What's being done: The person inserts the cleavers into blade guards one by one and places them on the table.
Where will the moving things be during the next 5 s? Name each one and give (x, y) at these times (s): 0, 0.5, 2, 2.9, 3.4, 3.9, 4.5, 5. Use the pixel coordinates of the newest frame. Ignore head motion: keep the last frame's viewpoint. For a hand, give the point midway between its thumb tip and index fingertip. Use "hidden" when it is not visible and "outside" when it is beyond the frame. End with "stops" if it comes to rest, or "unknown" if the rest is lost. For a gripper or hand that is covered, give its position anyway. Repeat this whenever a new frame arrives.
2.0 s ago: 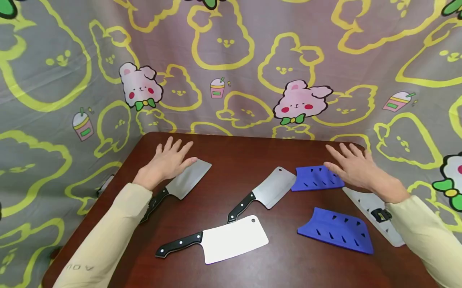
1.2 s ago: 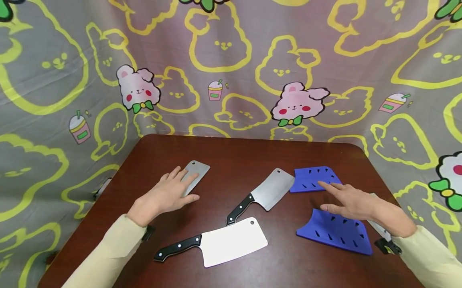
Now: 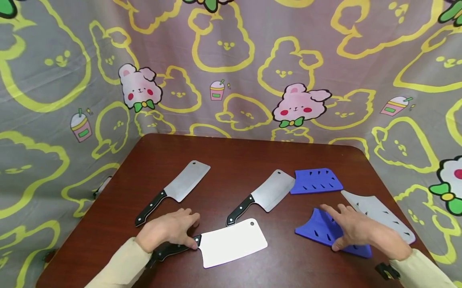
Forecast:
steel cleaver with black handle: (221, 246) (220, 242) (232, 181) (234, 172) (234, 166) (235, 163) (241, 167) (241, 181)
blue plastic blade guard: (333, 232) (321, 206) (335, 169) (330, 169) (325, 168) (321, 168) (328, 170) (332, 170)
left hand: (195, 239) (196, 237) (208, 182) (210, 174) (208, 170) (209, 169) (218, 172) (221, 180)
right hand: (325, 228) (327, 208) (366, 148) (362, 147) (354, 146) (352, 146) (360, 146) (368, 145)

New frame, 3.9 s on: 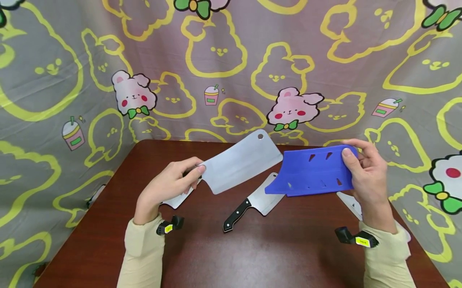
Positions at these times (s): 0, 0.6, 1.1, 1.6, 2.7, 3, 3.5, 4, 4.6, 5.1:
steel cleaver with black handle: (230, 167) (235, 171) (236, 185) (240, 192) (241, 197) (247, 193) (257, 195) (257, 194) (257, 193) (244, 188)
blue plastic blade guard: (315, 170) (322, 172) (325, 172) (326, 179) (316, 183) (305, 183) (284, 188) (277, 190) (275, 190) (257, 184)
left hand: (203, 174) (212, 177) (215, 184) (221, 189) (225, 192) (230, 191) (241, 194) (243, 191) (240, 197) (221, 191)
right hand: (344, 148) (351, 147) (360, 146) (359, 150) (347, 152) (337, 152) (312, 160) (304, 162) (296, 162) (288, 172)

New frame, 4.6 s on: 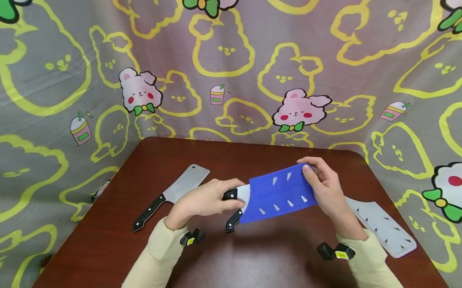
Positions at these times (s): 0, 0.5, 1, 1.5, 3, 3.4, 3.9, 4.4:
steel cleaver with black handle: (261, 195) (248, 189) (234, 180) (232, 179) (231, 186) stops
steel cleaver with black handle: (238, 216) (238, 216) (238, 216) (238, 216) (263, 201) (262, 201) (260, 203) (249, 194)
blue plastic blade guard: (279, 192) (262, 187) (244, 176) (242, 175) (239, 183) stops
blue plastic blade guard: hidden (315, 186) (315, 186) (315, 186) (313, 189) (310, 194) (311, 197) (306, 194)
left hand: (244, 198) (225, 191) (217, 183) (218, 181) (241, 221) (236, 216) (235, 217) (226, 204)
right hand: (301, 165) (293, 175) (300, 191) (309, 194) (313, 192) (312, 192) (312, 194) (320, 191)

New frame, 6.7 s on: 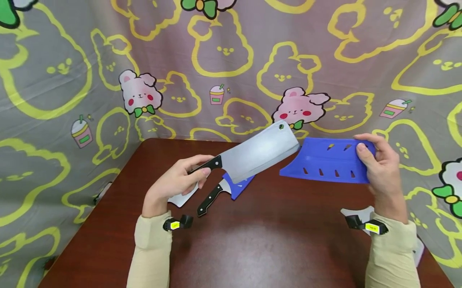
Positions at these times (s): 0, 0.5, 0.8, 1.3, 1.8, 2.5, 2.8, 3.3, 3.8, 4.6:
steel cleaver with black handle: (246, 157) (246, 156) (250, 159) (251, 170) (254, 195) (255, 196) (257, 189) (275, 185) stops
blue plastic blade guard: (331, 160) (328, 161) (333, 162) (340, 171) (339, 181) (330, 183) (328, 177) (296, 181) (295, 181) (288, 182)
left hand: (213, 169) (212, 168) (216, 168) (218, 177) (221, 189) (222, 188) (227, 184) (247, 183) (246, 183) (243, 190)
right hand: (358, 141) (353, 141) (360, 141) (368, 145) (364, 152) (348, 154) (350, 150) (317, 155) (315, 154) (300, 157)

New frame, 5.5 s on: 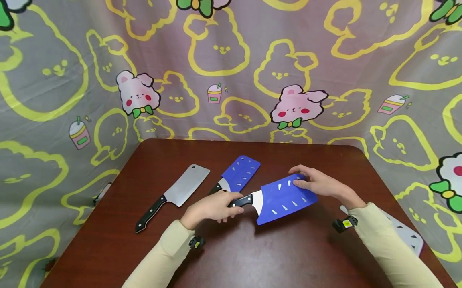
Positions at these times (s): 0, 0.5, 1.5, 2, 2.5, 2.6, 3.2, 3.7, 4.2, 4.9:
steel cleaver with black handle: (271, 201) (273, 205) (273, 210) stops
steel cleaver with black handle: (179, 190) (179, 190) (179, 190) (179, 190) (179, 190) (179, 190) (179, 191) (183, 190) (184, 186) (188, 174)
translucent white blade guard: (397, 230) (397, 230) (397, 230) (397, 230) (397, 230) (397, 230) (377, 225) (362, 212) (351, 208) (336, 195)
left hand: (244, 209) (246, 217) (210, 194) (183, 191) (171, 197) (169, 197) (161, 202) (165, 205) (169, 201) (176, 184)
right hand: (291, 179) (290, 182) (317, 186) (341, 198) (360, 209) (361, 210) (362, 209) (358, 194) (347, 195) (340, 181)

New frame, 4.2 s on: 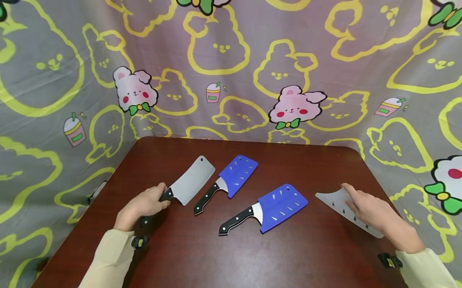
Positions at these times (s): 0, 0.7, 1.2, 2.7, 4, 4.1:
steel cleaver with black handle: (185, 186) (191, 174) (208, 164) (228, 164) (233, 165) (234, 165)
translucent white blade guard: (350, 210) (334, 199) (318, 182) (312, 170) (301, 180) (302, 180)
left hand: (165, 200) (173, 183) (190, 175) (207, 171) (211, 173) (211, 173)
right hand: (344, 196) (338, 182) (332, 170) (336, 155) (314, 164) (314, 164)

